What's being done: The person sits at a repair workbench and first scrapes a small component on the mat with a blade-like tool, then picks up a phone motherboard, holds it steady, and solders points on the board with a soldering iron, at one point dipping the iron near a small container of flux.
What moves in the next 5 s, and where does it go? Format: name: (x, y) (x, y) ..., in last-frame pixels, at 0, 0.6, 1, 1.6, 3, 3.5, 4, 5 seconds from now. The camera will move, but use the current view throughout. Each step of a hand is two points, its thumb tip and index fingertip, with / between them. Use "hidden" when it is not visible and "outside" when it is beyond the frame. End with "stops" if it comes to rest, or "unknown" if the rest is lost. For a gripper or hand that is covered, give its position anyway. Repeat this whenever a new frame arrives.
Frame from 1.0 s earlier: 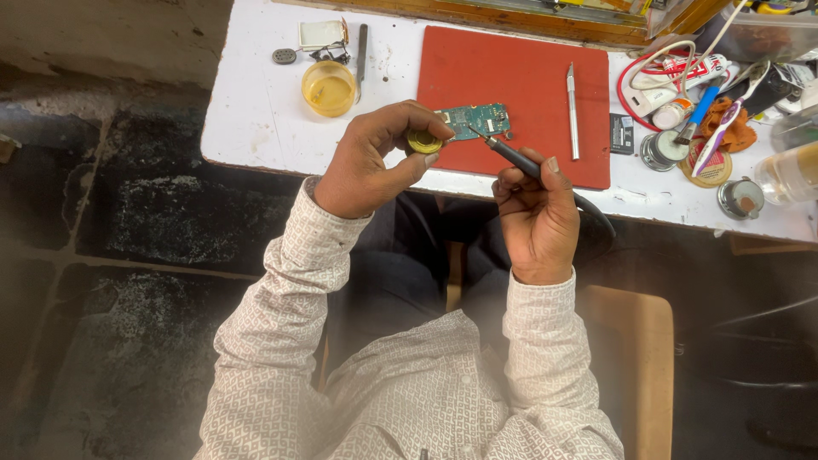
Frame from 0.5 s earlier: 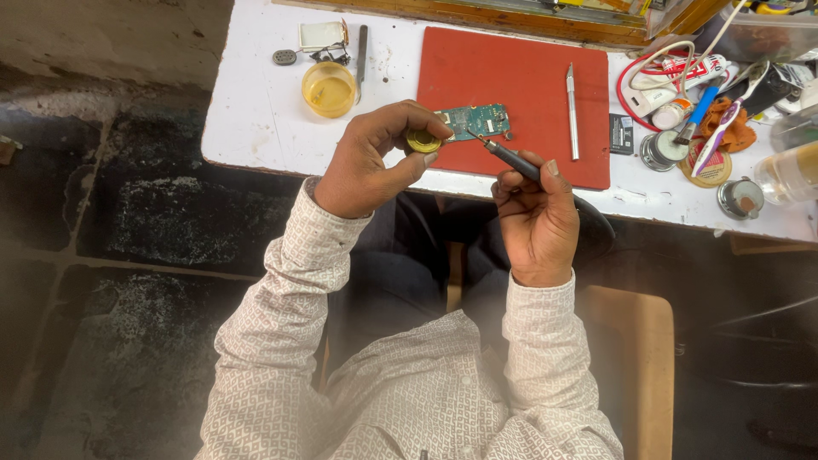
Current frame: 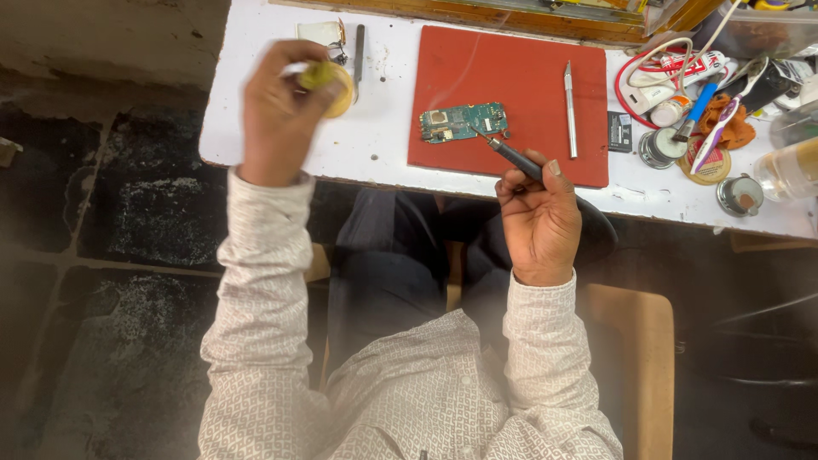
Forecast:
small yellow solder wire spool: (317, 77) (248, 86) (253, 91) stops
black-handled soldering iron: (519, 160) (544, 154) (586, 142) (574, 174) (569, 158) (608, 151) (510, 173) (486, 192)
left hand: (339, 87)/(326, 57) (274, 90)/(252, 68) (333, 80)/(320, 64) (442, 146)/(429, 112) (443, 149)/(434, 112) (457, 134)/(446, 89) (452, 141)/(443, 98) (446, 150)/(441, 109)
right hand: (557, 167)/(535, 156) (576, 163)/(566, 151) (571, 128)/(571, 118) (607, 178)/(584, 170) (556, 142)/(561, 132) (632, 165)/(619, 149) (503, 154)/(513, 157) (475, 174)/(483, 165)

